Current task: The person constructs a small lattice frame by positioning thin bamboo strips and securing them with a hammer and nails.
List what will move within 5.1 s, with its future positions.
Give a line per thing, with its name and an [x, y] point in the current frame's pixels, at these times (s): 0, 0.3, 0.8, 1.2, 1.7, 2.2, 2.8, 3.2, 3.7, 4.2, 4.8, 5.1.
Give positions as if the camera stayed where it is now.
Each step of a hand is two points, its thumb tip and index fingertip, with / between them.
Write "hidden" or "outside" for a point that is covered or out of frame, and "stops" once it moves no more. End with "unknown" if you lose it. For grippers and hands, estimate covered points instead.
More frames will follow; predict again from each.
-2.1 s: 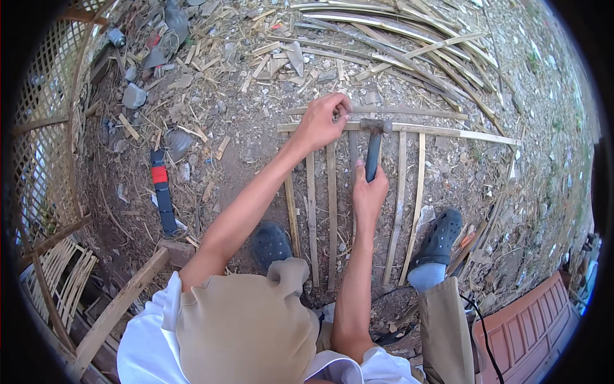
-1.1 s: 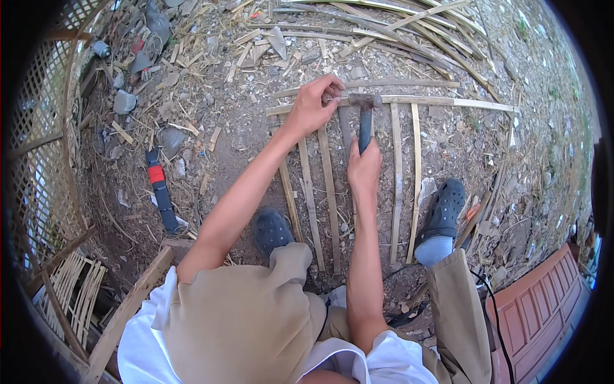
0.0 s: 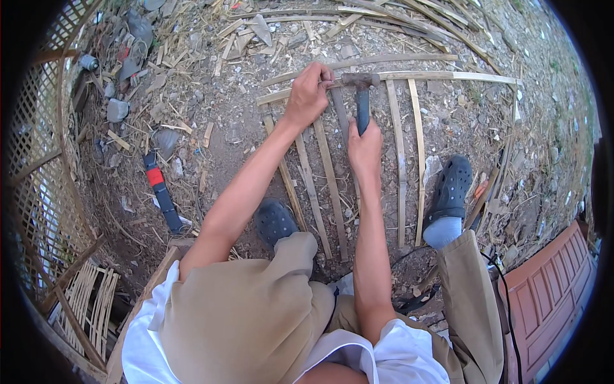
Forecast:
hammer with dark handle: [363, 106] [374, 110] [393, 118] [387, 115] [387, 116] [380, 109] [380, 107] [379, 112] [381, 110] [375, 110] [383, 110] [381, 113]
small metal nail: [330, 84] [328, 82] [359, 77] [361, 77] stops
left hand: [324, 82]/[326, 76] [327, 81]/[324, 75] [358, 79]/[347, 67] [359, 77]/[344, 70] [361, 78]/[349, 72] [361, 80]/[349, 72] [362, 80]/[350, 71] [362, 79]/[348, 73] [361, 81]/[346, 75] stops
right hand: [354, 119]/[356, 128] [361, 121]/[363, 132] [374, 127]/[373, 140] [372, 125]/[371, 136] [372, 125]/[371, 136] [369, 120]/[372, 130] [372, 120]/[376, 127] [370, 122]/[376, 131] [373, 124]/[382, 127] stops

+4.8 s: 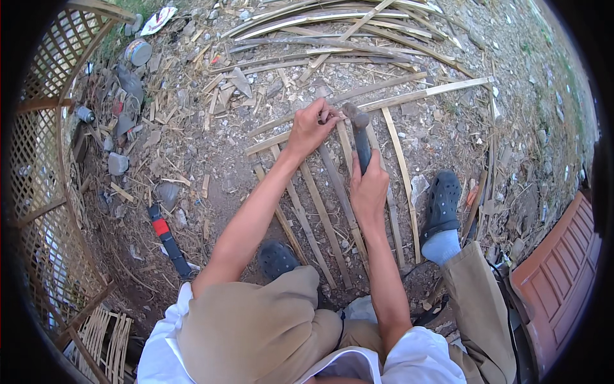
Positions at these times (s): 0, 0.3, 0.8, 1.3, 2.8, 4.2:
left hand: [337, 119]/[321, 118] [336, 119]/[320, 118] [335, 120]/[322, 118] [336, 119]/[322, 117] [336, 116]/[339, 111] [337, 117]/[340, 110]

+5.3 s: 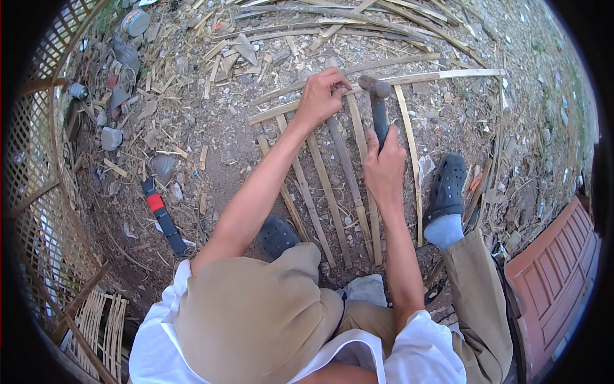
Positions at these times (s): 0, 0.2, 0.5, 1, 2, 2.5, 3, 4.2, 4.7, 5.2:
hammer with dark handle: [379, 116] [376, 114] [374, 107] [374, 104] [371, 102] [381, 103] [372, 112] [376, 115] [365, 109] [418, 127]
left hand: [346, 90]/[350, 84] [344, 91]/[345, 82] [343, 90]/[338, 79] [336, 92]/[332, 80] [334, 92]/[330, 82] [333, 92]/[331, 81] [335, 88]/[331, 80] [333, 90]/[334, 81] [334, 88]/[336, 79] [344, 93]/[344, 83]
right hand: [370, 134]/[381, 138] [373, 134]/[383, 139] [374, 127]/[386, 134] [378, 122]/[392, 126] [376, 120]/[391, 123] [373, 121]/[385, 127] [370, 127]/[381, 130] [367, 128]/[378, 134] [366, 128]/[376, 137] [411, 140]/[408, 150]

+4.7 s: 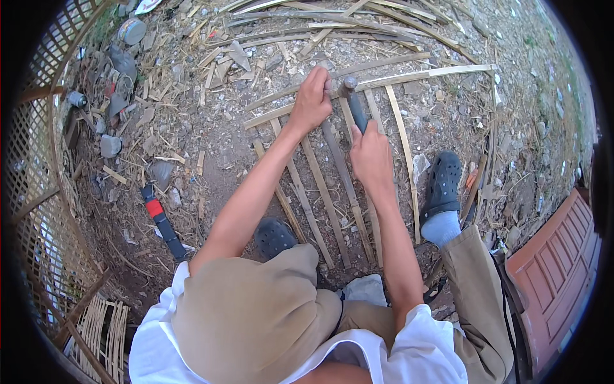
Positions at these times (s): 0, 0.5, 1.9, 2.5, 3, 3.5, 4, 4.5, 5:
hammer with dark handle: [357, 109] [410, 125] [419, 126] [418, 124] [357, 119] [393, 212] [363, 186] [360, 177] [362, 192]
left hand: [326, 91]/[327, 82] [336, 95]/[335, 85] [188, 184]/[184, 164] [253, 281]/[250, 274] [260, 189]/[259, 173] [336, 219]/[349, 174] [347, 208]/[347, 193] [332, 193]/[346, 176] [334, 209]/[348, 191]
right hand: [358, 129]/[368, 137] [404, 138]/[401, 149] [412, 141]/[418, 139] [420, 143]/[420, 136] [383, 121]/[385, 118] [431, 214]/[424, 201] [389, 185]/[386, 177] [379, 182]/[379, 172] [378, 197]/[380, 186]

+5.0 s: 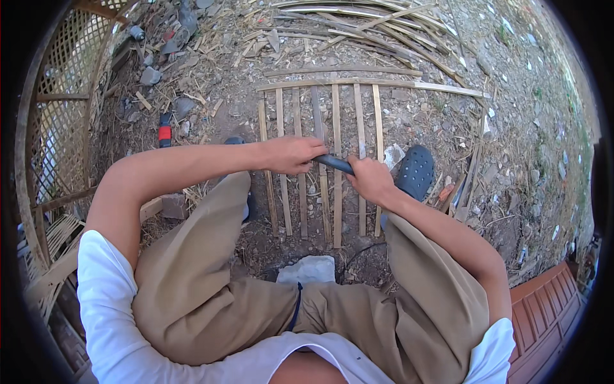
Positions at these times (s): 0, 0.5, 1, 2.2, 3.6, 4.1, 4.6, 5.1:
hammer with dark handle: [336, 163] [347, 168] [357, 169] [360, 168] [351, 165] [344, 164] stops
left hand: [307, 166]/[323, 156] [345, 111]/[349, 109] [365, 114]/[364, 104] [365, 111]/[367, 106] [311, 58]/[306, 55] [286, 80]/[293, 76] [301, 104]/[330, 95] [311, 106]/[332, 100]
right hand: [350, 175]/[354, 167] [365, 184]/[369, 176] [370, 185]/[374, 178] [370, 185]/[375, 180] [364, 182]/[368, 176] [355, 182]/[360, 175] stops

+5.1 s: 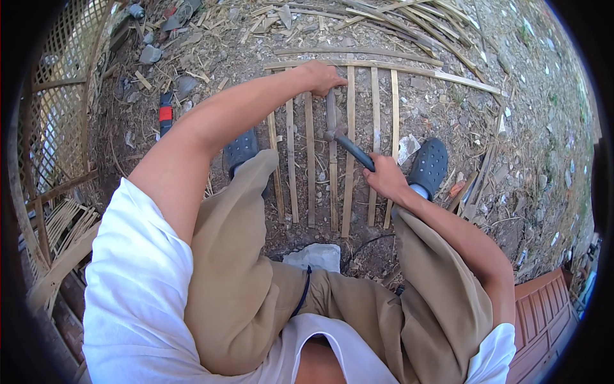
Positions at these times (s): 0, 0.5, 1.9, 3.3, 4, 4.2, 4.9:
hammer with dark handle: [355, 151] [354, 150] [356, 153] [373, 149] [372, 150] [371, 149] [367, 143]
left hand: [321, 88]/[343, 83] [319, 58]/[325, 53] [317, 55]/[322, 52] [326, 62]/[326, 57] [322, 61]/[322, 56] [320, 61]/[322, 57] [327, 64]/[324, 58]
right hand: [365, 170]/[369, 165] [367, 172]/[372, 169] [367, 174]/[371, 170] [378, 171]/[382, 167] stops

